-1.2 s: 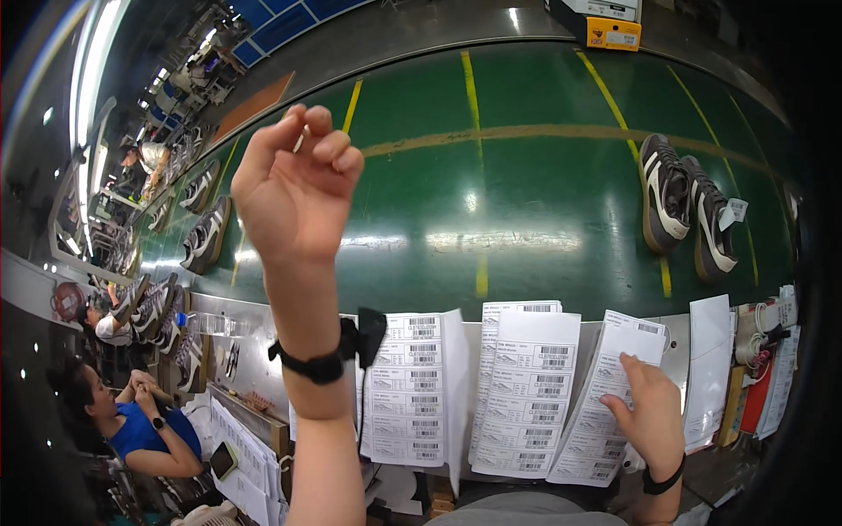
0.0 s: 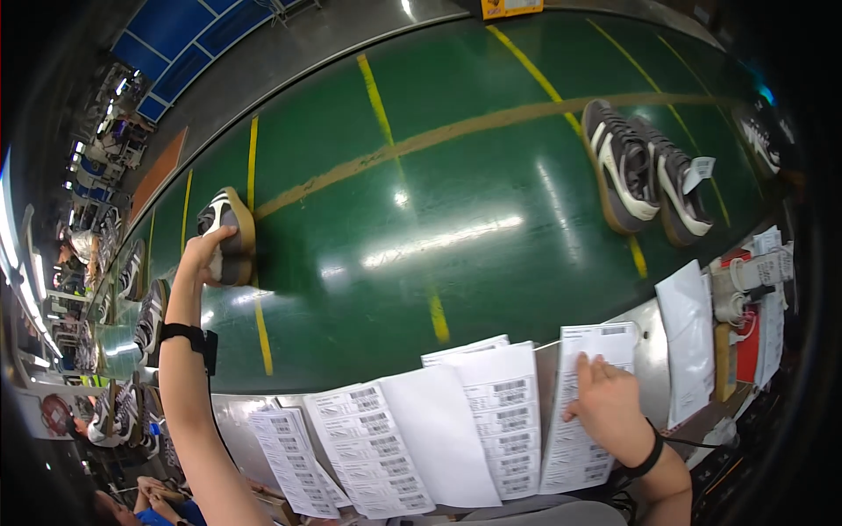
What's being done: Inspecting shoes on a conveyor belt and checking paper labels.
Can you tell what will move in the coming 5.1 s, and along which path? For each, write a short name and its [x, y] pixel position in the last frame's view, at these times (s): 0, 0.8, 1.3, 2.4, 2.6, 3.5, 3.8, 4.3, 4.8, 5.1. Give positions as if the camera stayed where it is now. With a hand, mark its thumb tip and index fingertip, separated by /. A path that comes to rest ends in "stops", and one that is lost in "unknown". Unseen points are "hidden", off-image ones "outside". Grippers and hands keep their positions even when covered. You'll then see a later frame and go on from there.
gray sneaker with white stripes: [214, 237] [388, 219] [396, 222] [396, 222] [396, 222] [507, 384] [512, 270] [507, 188] stops
gray sneaker with white stripes: [237, 237] [471, 194] [485, 169] [526, 404] [531, 401] [570, 157] stops
stack of barcode label sheets: [378, 444] [378, 444] [378, 444] [378, 444] [378, 444] [378, 444] [378, 444] [375, 442] [406, 465] [521, 418]
single barcode label: hidden hidden hidden hidden hidden hidden hidden hidden [425, 512] [549, 507]
left hand: [233, 231]/[226, 237] [434, 266]/[437, 228] [525, 257]/[512, 233] [597, 464]/[579, 416] [530, 421]/[506, 357] [544, 461]/[507, 447] [473, 440]/[458, 378] [362, 461]/[325, 457] [403, 517]/[386, 483] [538, 510]/[510, 465]
right hand: [568, 413]/[586, 356] [616, 398]/[606, 362] [553, 208]/[540, 179] [548, 301]/[540, 306] [583, 269]/[574, 266] [517, 295]/[518, 296] [535, 219]/[529, 210] [450, 477]/[453, 434] [485, 484]/[471, 454] [602, 460]/[604, 454]

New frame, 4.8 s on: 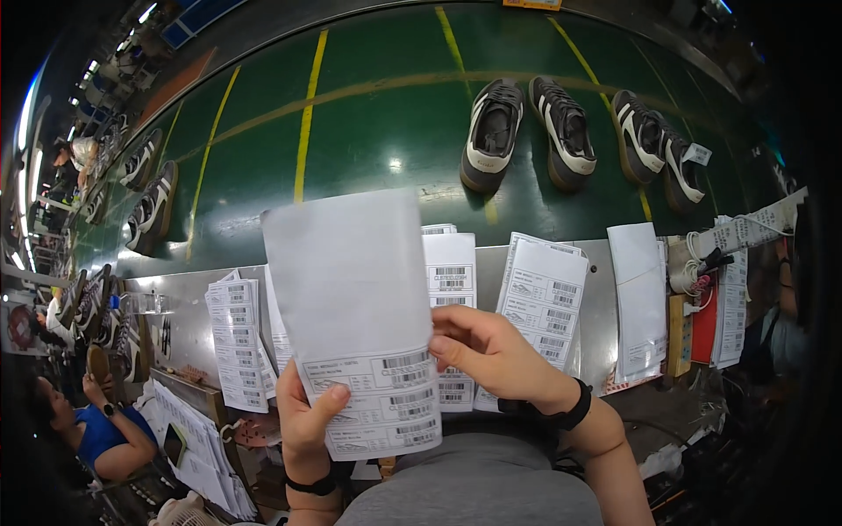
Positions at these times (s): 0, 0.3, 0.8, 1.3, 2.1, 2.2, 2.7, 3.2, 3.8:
stack of barcode label sheets: [358, 325] [479, 286] [301, 324] [308, 318] stops
single barcode label: [368, 372] [508, 343] [615, 122] [603, 117] hidden hidden hidden hidden hidden
left hand: [343, 384]/[333, 345] [491, 391]/[464, 325] [300, 362]/[281, 323] [384, 452]/[385, 443] [354, 456]/[361, 443] [358, 449]/[360, 445] [364, 462]/[356, 459] [374, 451]/[384, 425] [419, 459]/[425, 427]
right hand: [436, 347]/[425, 320] [562, 332]/[563, 327] [620, 125]/[628, 121] [600, 192]/[611, 174] [544, 471]/[551, 463] [543, 470]/[547, 460] [545, 484]/[550, 486] [528, 453]/[535, 435] [521, 460]/[512, 448]

